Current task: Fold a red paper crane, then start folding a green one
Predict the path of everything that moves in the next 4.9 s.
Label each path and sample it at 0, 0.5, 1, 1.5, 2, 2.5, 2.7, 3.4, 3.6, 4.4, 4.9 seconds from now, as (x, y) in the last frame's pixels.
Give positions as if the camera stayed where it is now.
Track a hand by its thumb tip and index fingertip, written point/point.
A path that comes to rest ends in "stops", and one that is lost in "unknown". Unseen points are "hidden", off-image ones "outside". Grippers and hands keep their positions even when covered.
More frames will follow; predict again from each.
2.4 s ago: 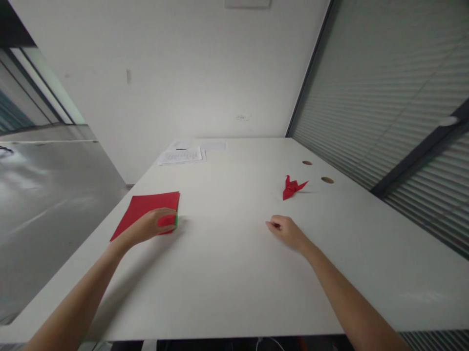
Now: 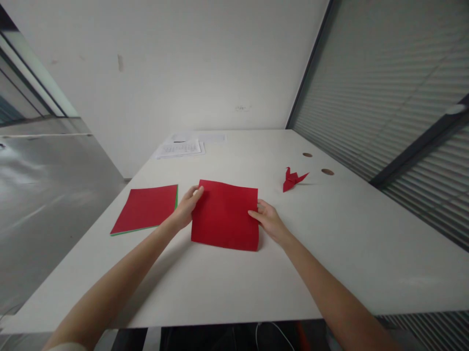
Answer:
red square paper sheet: (226, 215) (153, 204) (147, 207) (145, 203) (145, 203) (141, 202) (141, 202) (149, 202) stops
green square paper sheet: hidden hidden hidden hidden hidden (162, 209) (172, 208) (172, 201) (177, 200) (233, 215) (232, 212)
left hand: (206, 190)/(205, 191) (146, 195)/(140, 187) (145, 201)/(138, 186) (167, 221)/(171, 215) (167, 220)/(169, 214) (155, 204)/(150, 215) (158, 206)/(156, 215) (166, 221)/(170, 205) (170, 220)/(174, 209) unknown
right hand: (248, 211)/(248, 202) (237, 217)/(236, 208) (231, 219)/(229, 213) (180, 224)/(182, 225) (168, 211)/(167, 212) (168, 217)/(170, 215) (167, 210)/(169, 215) (169, 208)/(170, 207) (177, 203)/(178, 204) (260, 218)/(257, 209) (172, 234)/(183, 221)

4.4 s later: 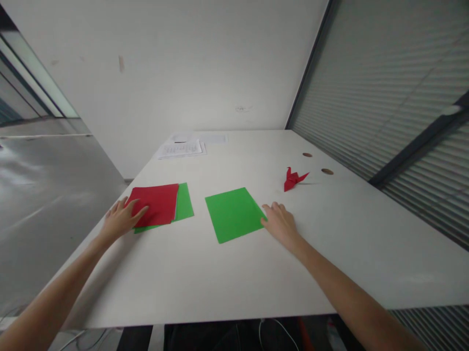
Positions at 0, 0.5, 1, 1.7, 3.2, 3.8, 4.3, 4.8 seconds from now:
right hand: (262, 217)/(260, 208) (177, 233)/(187, 220) (177, 231)/(184, 214) (228, 221)/(226, 207) (247, 225)/(244, 213) (247, 225)/(244, 213) unknown

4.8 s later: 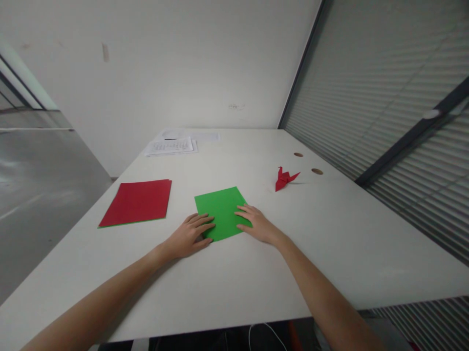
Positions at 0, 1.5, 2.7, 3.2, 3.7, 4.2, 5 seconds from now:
red origami crane: (284, 178) (284, 178) (284, 178) (284, 178) (274, 173) (268, 169) (177, 183)
left hand: (211, 241)/(217, 227) (211, 240)/(216, 226) (211, 242)/(216, 227) (211, 238)/(215, 224) (211, 238)/(215, 223) (211, 237)/(215, 222) (175, 181)/(173, 183)
right hand: (237, 226)/(234, 214) (237, 226)/(234, 214) (255, 195)/(258, 189) (236, 217)/(233, 209) unknown

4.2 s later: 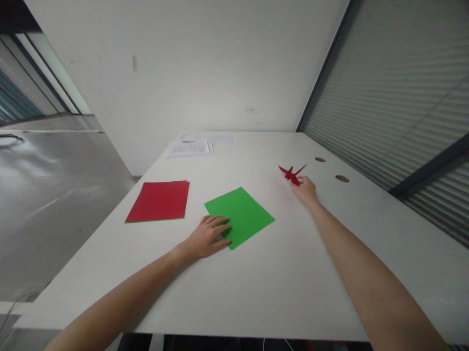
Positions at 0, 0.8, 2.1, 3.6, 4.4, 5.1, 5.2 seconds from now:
green square paper sheet: (239, 214) (239, 214) (238, 218) (242, 222) stops
red origami crane: (291, 175) (201, 186) (164, 173) stops
left hand: (229, 241)/(232, 226) (195, 183)/(193, 185) (161, 172)/(158, 170) (228, 238)/(223, 246) (230, 242)/(233, 225) (225, 224)/(223, 211) (224, 223)/(224, 220)
right hand: (283, 179)/(287, 175) (231, 216)/(229, 200) (245, 244)/(240, 232) (271, 235)/(267, 234) (272, 242)/(272, 239) (265, 223)/(266, 215) (266, 223)/(267, 215)

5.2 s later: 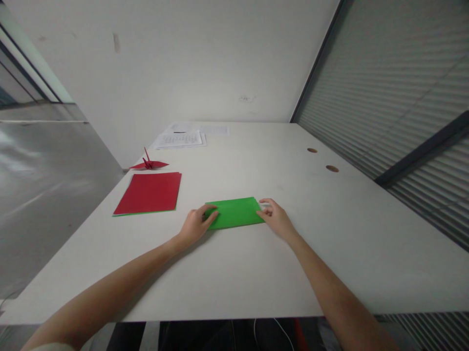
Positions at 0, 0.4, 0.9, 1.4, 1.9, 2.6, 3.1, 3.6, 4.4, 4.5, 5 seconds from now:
green square paper sheet: (234, 213) (236, 212) (236, 214) (235, 216) (235, 217) (235, 216) (235, 216) (235, 217) (237, 218) (237, 218) (240, 224)
left hand: (216, 213)/(216, 210) (216, 214)/(217, 207) (222, 221)/(222, 218) (220, 221)/(223, 213) (219, 218)/(222, 212) (219, 219)/(221, 214) (219, 219)/(220, 212) (218, 218)/(220, 211) (220, 221)/(223, 216) (220, 221)/(223, 215) (222, 225)/(223, 210)

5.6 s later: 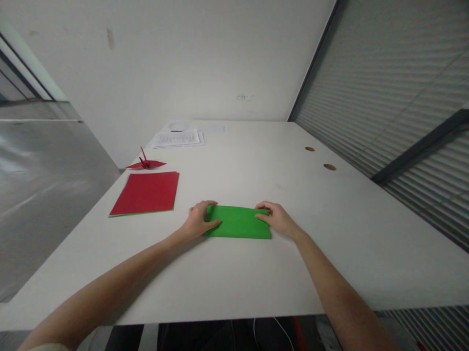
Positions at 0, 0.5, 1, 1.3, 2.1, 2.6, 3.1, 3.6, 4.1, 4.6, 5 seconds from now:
green square paper sheet: (237, 221) (238, 209) (240, 209) (240, 210) (239, 209) (238, 209) (239, 209) (239, 209) (238, 208) (235, 215) (236, 216)
left hand: (219, 220)/(217, 205) (213, 198)/(212, 203) (207, 192)/(208, 195) (206, 191)/(205, 193) (203, 192)/(203, 193) (202, 192)/(203, 193) (202, 192)/(203, 194) (202, 192)/(203, 195) (204, 192)/(205, 195) (208, 199)/(208, 201) (208, 200)/(209, 203)
right hand: (256, 215)/(254, 212) (264, 202)/(264, 203) (269, 199)/(266, 202) (269, 200)/(267, 201) (270, 199)/(271, 204) (269, 199)/(269, 198) (270, 198)/(269, 198) (271, 198)/(268, 197) (269, 198)/(267, 199) (259, 205)/(259, 207) (259, 205)/(258, 207)

